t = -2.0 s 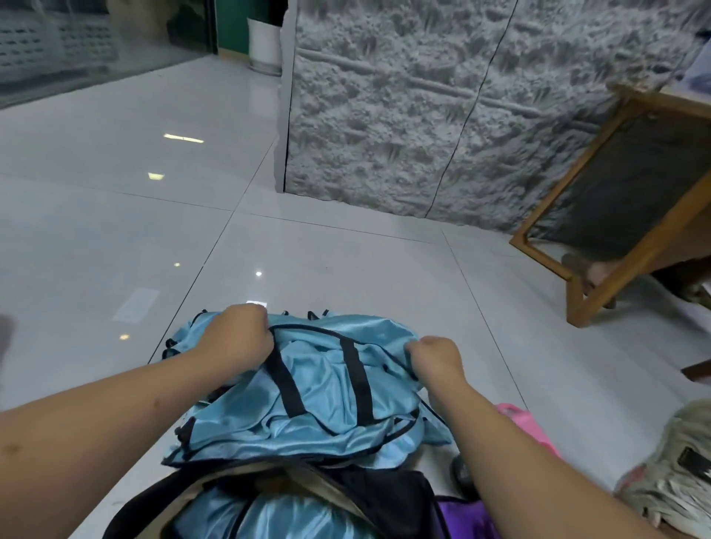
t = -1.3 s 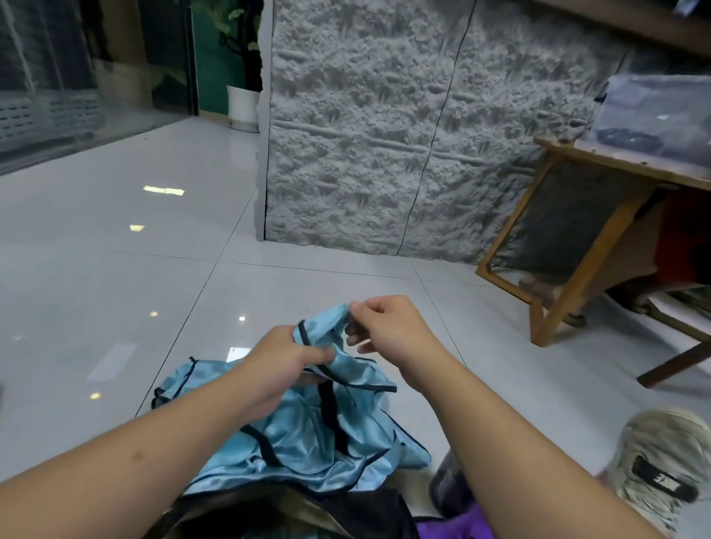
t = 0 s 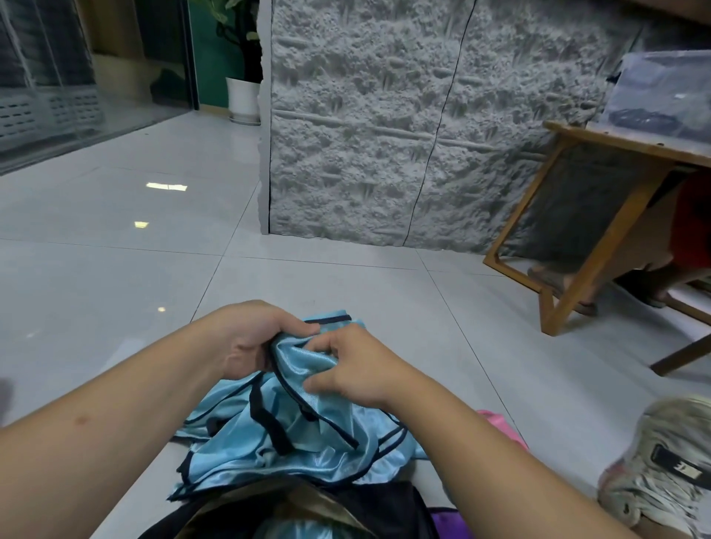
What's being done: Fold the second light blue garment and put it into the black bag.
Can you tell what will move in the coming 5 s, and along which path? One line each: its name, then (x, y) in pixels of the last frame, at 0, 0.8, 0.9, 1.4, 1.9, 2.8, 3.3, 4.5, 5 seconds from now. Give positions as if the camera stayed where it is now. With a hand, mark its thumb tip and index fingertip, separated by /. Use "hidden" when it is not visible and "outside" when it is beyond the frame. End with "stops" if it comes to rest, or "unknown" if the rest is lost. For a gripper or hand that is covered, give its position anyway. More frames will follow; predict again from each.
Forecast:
light blue sports bib with black trim: (294, 417) (281, 372) (289, 374) (298, 385) (298, 380) (315, 403) (323, 408) (323, 351) (331, 257)
left hand: (320, 336)/(321, 343) (258, 233)/(289, 239) (268, 239)/(293, 247) (292, 256)/(293, 263) (277, 246)/(286, 250) (305, 316)/(331, 298) (331, 349)/(343, 343) (257, 193)/(252, 189) (258, 27)/outside
right hand: (306, 384)/(305, 374) (319, 405)/(294, 379) (332, 384)/(320, 363) (344, 388)/(359, 390) (346, 391)/(343, 375) (354, 317)/(377, 315) (362, 309)/(362, 319) (468, 225)/(468, 190) (533, 45)/outside

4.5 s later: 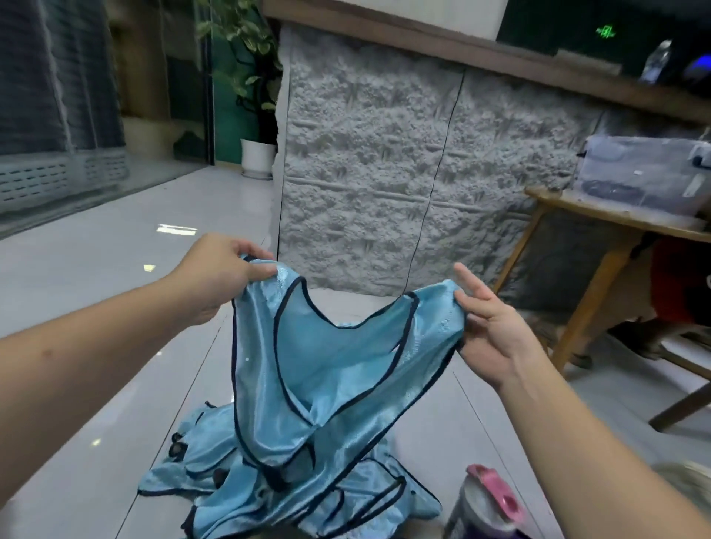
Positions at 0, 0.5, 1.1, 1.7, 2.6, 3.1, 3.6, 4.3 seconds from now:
light blue sports bib with black trim: (328, 406) (337, 330) (333, 341) (344, 389) (354, 382) (343, 386) (366, 362) (377, 362)
left hand: (277, 270)/(273, 266) (290, 171)/(299, 140) (237, 144)/(232, 167) (259, 225)/(263, 227) (352, 261)/(381, 265) (389, 118)/(394, 208) (335, 271)/(355, 266) (345, 364)/(338, 350)
right hand: (448, 298)/(448, 269) (483, 180)/(494, 139) (496, 229)/(501, 223) (455, 271)/(467, 271) (375, 238)/(399, 263) (367, 251)/(374, 255) (442, 239)/(415, 235) (445, 235)/(422, 229)

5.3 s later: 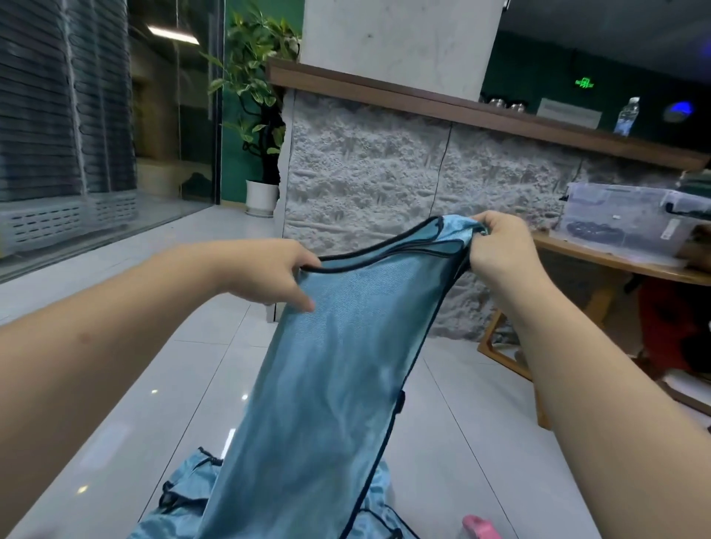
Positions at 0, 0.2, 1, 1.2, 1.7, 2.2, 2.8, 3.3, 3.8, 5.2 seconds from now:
light blue sports bib with black trim: (328, 389) (325, 389) (313, 401) (299, 394) (324, 407) (320, 388) (331, 392) (329, 407) (327, 360) (328, 368)
left hand: (318, 310)/(325, 294) (319, 313)/(333, 300) (322, 261)/(328, 264) (318, 267)/(317, 268) (281, 272)/(336, 322) (331, 314)/(337, 323) (334, 300)/(329, 306) (303, 330)/(317, 306) (323, 286)/(319, 288) (300, 326)/(322, 307)
right hand: (469, 251)/(454, 240) (458, 246)/(449, 250) (384, 307)/(337, 341) (348, 350)/(343, 336) (369, 330)/(353, 329) (354, 336)/(343, 334) (366, 325)/(376, 301) (369, 355)/(372, 334) (392, 310)/(377, 304) (369, 322)/(362, 306)

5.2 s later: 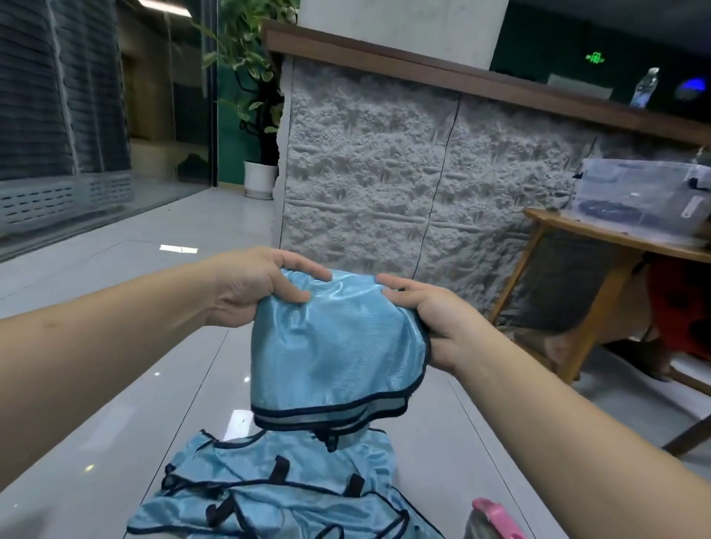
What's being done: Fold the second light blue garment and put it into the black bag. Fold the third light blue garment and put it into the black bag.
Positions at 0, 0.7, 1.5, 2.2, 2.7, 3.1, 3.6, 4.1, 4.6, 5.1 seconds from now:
light blue sports bib with black trim: (336, 350) (348, 374) (349, 399) (316, 510) outside outside outside outside outside outside
left hand: (305, 305)/(329, 284) (316, 337)/(324, 307) (369, 303)/(372, 314) (288, 413)/(296, 422) outside outside outside outside outside outside
right hand: (379, 301)/(371, 284) (408, 359)/(396, 340) (372, 396)/(343, 364) (381, 493)/(367, 468) outside outside outside outside outside outside

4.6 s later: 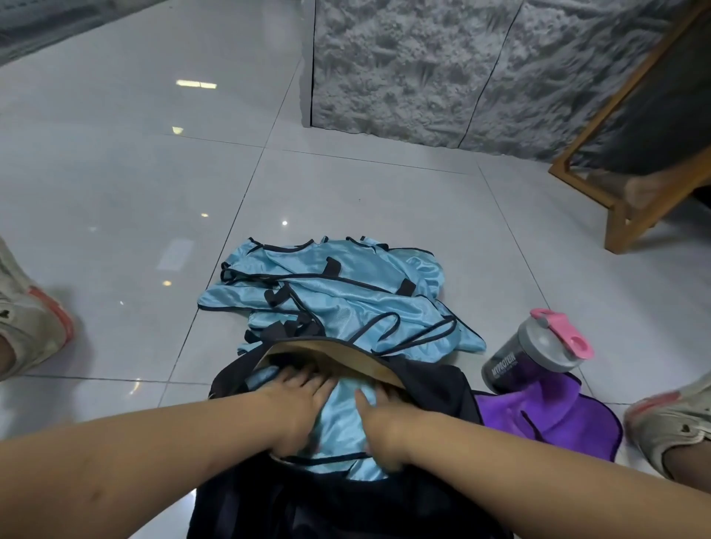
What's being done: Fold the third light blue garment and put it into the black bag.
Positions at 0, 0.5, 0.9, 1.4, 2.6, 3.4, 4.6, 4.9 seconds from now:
light blue sports bib with black trim: (339, 428) (344, 385) stops
light blue sports bib with black trim: (361, 317) (361, 317) (412, 326) (397, 320) (374, 262) (349, 296) (392, 327) (406, 325)
left hand: (314, 432)/(336, 368) (372, 343)/(380, 351) (401, 322)/(404, 301) (357, 312)/(355, 312) (285, 209)/(288, 209) (350, 246)/(358, 251) (315, 250)/(318, 277) (291, 273)/(277, 275)
right hand: (381, 445)/(356, 387) (392, 317)/(376, 329) (442, 306)/(436, 300) (452, 315)/(452, 306) (492, 219)/(476, 205) (381, 290)/(361, 283) (419, 259)/(428, 263) (442, 273)/(456, 270)

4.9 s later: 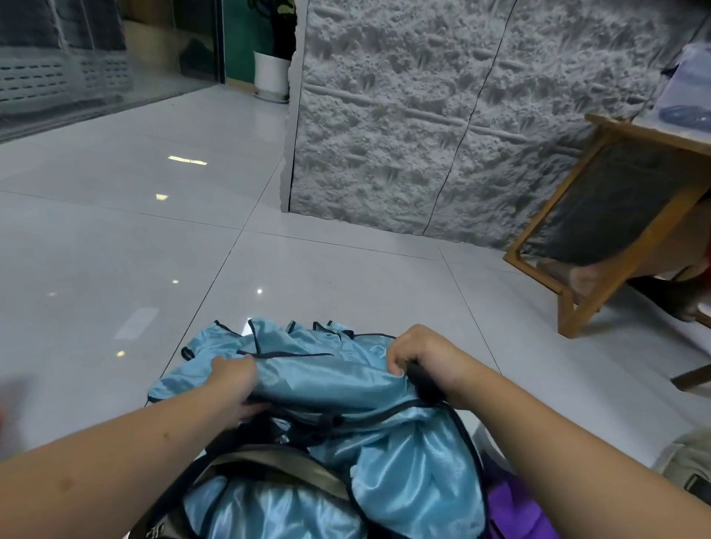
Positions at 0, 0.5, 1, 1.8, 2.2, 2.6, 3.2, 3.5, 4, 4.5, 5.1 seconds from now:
light blue sports bib with black trim: (367, 422) (333, 398) (341, 381) (371, 378) (380, 373) (397, 310) (371, 299) (365, 282) (357, 304) (375, 313) (418, 222)
left hand: (252, 363)/(239, 365) (257, 363)/(256, 354) (373, 238)/(371, 274) (303, 331)/(303, 347) (301, 309)/(302, 302) (328, 141)/(336, 139) (293, 42)/(301, 50) (313, 60)/(309, 74) (405, 63)/(415, 103) outside/(521, 56) (393, 191)/(375, 172)
right hand: (395, 377)/(408, 374) (366, 380)/(351, 354) (359, 311)/(355, 295) (419, 234)/(401, 224) (478, 203)/(458, 193) (592, 101)/(566, 103) (605, 93)/(566, 113) (540, 103)/(505, 124) (415, 91)/(377, 117) (438, 43)/(407, 82) outside

